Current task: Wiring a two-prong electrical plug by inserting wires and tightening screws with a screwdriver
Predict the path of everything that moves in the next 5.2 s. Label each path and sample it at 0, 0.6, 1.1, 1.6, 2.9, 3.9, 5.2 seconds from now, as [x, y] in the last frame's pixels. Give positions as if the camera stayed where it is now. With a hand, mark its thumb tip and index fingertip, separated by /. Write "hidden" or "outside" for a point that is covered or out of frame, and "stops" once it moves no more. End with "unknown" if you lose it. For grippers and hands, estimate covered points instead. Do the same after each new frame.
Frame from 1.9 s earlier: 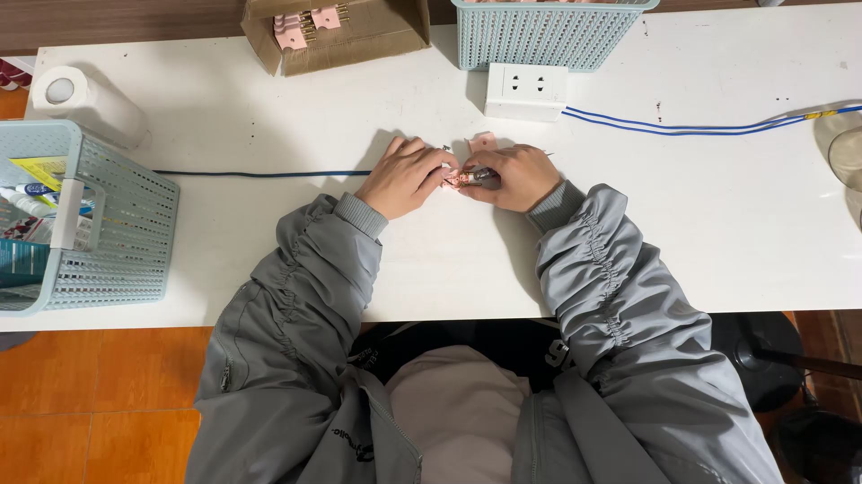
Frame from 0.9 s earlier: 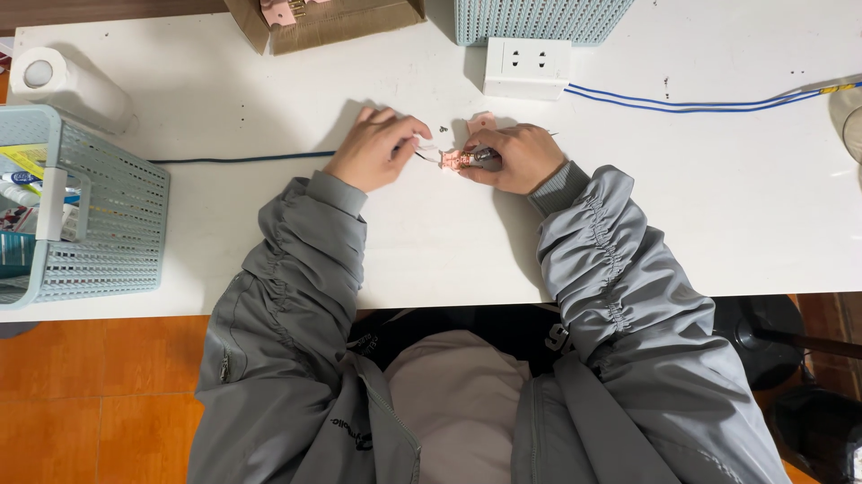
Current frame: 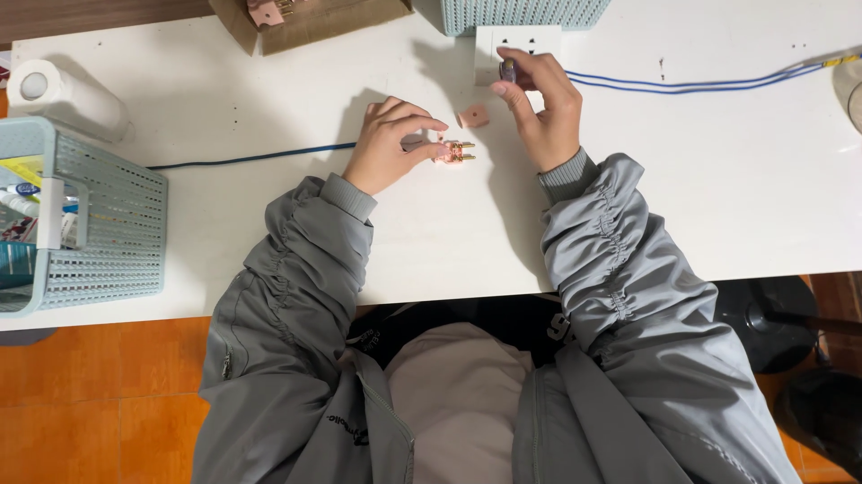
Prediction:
clear-handled screwdriver: [508, 70] [482, 104] [473, 107] [473, 113] [469, 120] [469, 119] [499, 113]
left hand: [447, 152]/[444, 132] [465, 164]/[456, 150] [466, 164]/[446, 157] [464, 166]/[443, 155] [458, 164]/[447, 150] [459, 164]/[448, 149] [414, 112]/[410, 96]
right hand: [495, 81]/[502, 53] [478, 100]/[484, 74] [468, 107]/[472, 80] [465, 114]/[480, 99] [468, 122]/[457, 93] [463, 126]/[456, 99] [482, 129]/[482, 92]

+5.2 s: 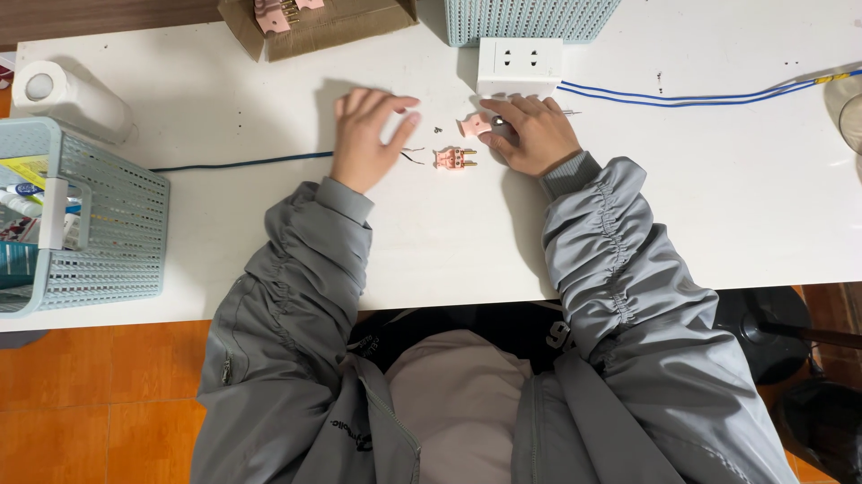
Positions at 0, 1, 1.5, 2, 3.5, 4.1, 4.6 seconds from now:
clear-handled screwdriver: [501, 122] [475, 150] [478, 148] [476, 151] [481, 143] [490, 125] [496, 118]
pink plug body with brass prongs: [453, 159] [451, 162] [452, 162] [454, 160] [449, 148] [427, 114] [409, 97]
pink plug cover: [473, 125] [449, 158] [451, 158] [454, 158] [446, 145] [423, 111] [407, 96]
left hand: [418, 119]/[414, 104] [424, 149]/[431, 141] [426, 151]/[422, 149] [445, 162]/[440, 156] [450, 160]/[453, 130] [424, 127]/[426, 100] [408, 114]/[401, 90]
right hand: [483, 137]/[484, 102] [454, 170]/[459, 147] [459, 174]/[466, 146] [456, 173]/[463, 148] [453, 161]/[461, 136] [457, 138]/[467, 110] [475, 121]/[478, 103]

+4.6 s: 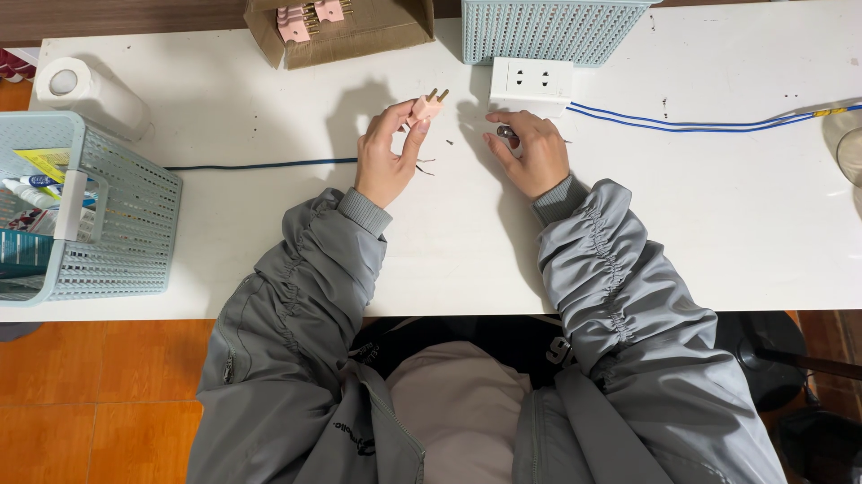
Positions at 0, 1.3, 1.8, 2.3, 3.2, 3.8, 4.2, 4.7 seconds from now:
clear-handled screwdriver: [508, 133] [469, 140] [475, 136] [484, 144] [483, 148] [506, 118] [546, 109] [494, 134]
pink plug body with brass prongs: [426, 109] [420, 99] [428, 107] [448, 122] [454, 122] [460, 135] [430, 105] [429, 107]
pink plug cover: [424, 108] [420, 98] [428, 106] [450, 122] [456, 122] [460, 137] [430, 106] [430, 108]
left hand: [425, 124]/[420, 101] [421, 114]/[413, 99] [429, 120]/[423, 108] [449, 137]/[448, 125] [447, 135]/[453, 127] [449, 140]/[458, 133] [418, 115]/[427, 105] [418, 112]/[427, 104]
right hand: [487, 135]/[491, 118] [446, 145]/[452, 137] [457, 138]/[462, 130] [456, 137]/[464, 135] [461, 136]/[467, 134] [471, 129]/[491, 105] [541, 103]/[542, 98] [489, 138]/[496, 126]

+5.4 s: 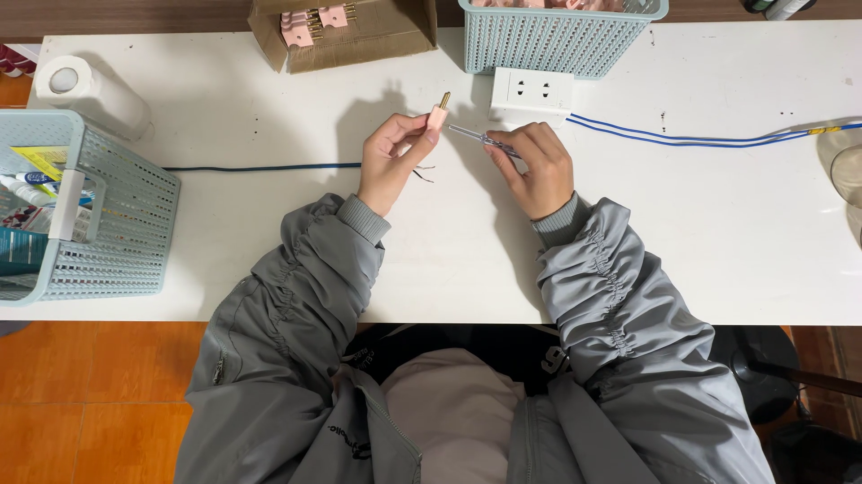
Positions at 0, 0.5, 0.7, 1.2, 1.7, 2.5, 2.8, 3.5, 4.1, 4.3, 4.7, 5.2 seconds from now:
clear-handled screwdriver: [490, 141] [488, 140] [487, 141] [487, 138] [487, 140] [487, 143] [490, 143] [471, 151] [480, 149] [473, 148] [488, 144] [477, 147]
right hand: [489, 143]/[492, 134] [484, 145]/[492, 139] [497, 138]/[493, 144] [491, 140]/[491, 139] [494, 139]/[491, 139] [488, 143]/[491, 142] [486, 148]/[498, 142] [481, 153]/[471, 170] [475, 155]/[484, 148] [479, 151]/[478, 160] [480, 143]/[484, 133] [478, 152]/[481, 155]

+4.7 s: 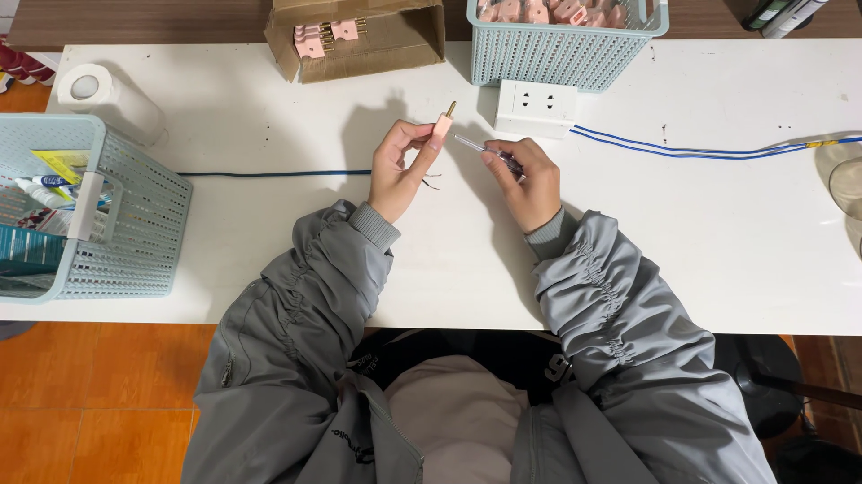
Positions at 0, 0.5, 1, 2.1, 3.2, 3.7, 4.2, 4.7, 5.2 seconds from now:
clear-handled screwdriver: [493, 153] [482, 156] [484, 161] hidden [469, 158] stops
pink plug body with brass prongs: [442, 126] [445, 131] [425, 122] hidden hidden hidden hidden hidden hidden
pink plug cover: [444, 128] [446, 133] [425, 123] hidden hidden hidden hidden hidden hidden
dark blue cable with stripped ends: [307, 172] [307, 172] [307, 172] [307, 172] [295, 189] [286, 201] [292, 197] [308, 175] [311, 170]
left hand: [440, 142]/[434, 130] [443, 146]/[439, 137] [422, 139]/[410, 120] [334, 113]/[331, 91] [419, 186]/[412, 167] [417, 183]/[416, 172] [417, 184]/[411, 175] [422, 162]/[413, 168] [445, 176]/[438, 175]
right hand: [485, 152]/[489, 143] [483, 161]/[486, 164] [484, 164]/[491, 156] [347, 40]/[356, 36] unknown

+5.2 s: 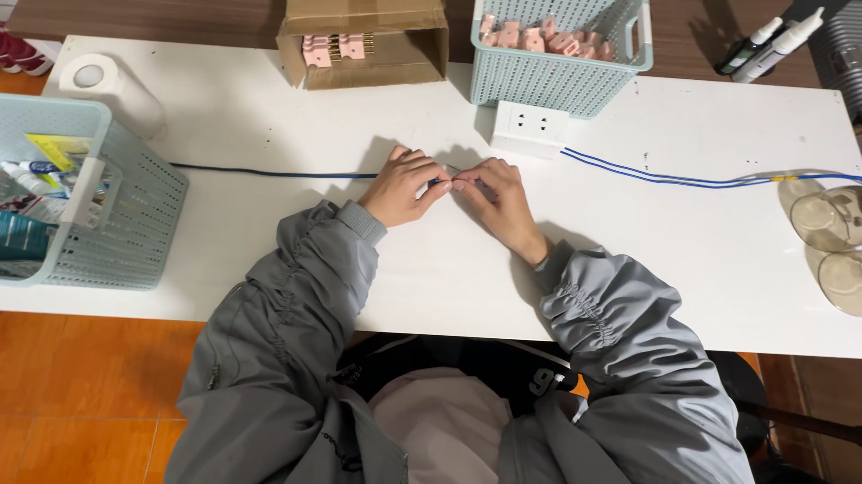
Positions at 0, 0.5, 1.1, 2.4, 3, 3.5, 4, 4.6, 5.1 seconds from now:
dark blue cable with stripped ends: [312, 175] [318, 176] [321, 179] [320, 180] [318, 180] [317, 180] [306, 165] stops
left hand: [451, 186]/[444, 185] [449, 187]/[441, 189] [452, 189]/[443, 193] [452, 192]/[442, 196] [447, 181]/[438, 187] [445, 178]/[438, 184] [412, 162]/[411, 161] [399, 157]/[404, 160] [405, 155]/[406, 158]
right hand: [455, 183]/[456, 180] [462, 188]/[462, 186] [467, 192]/[471, 180] [466, 195]/[469, 192] [463, 193]/[468, 190] [463, 192]/[471, 190] [482, 178]/[483, 170] [545, 47]/[541, 54] [552, 47]/[555, 46]

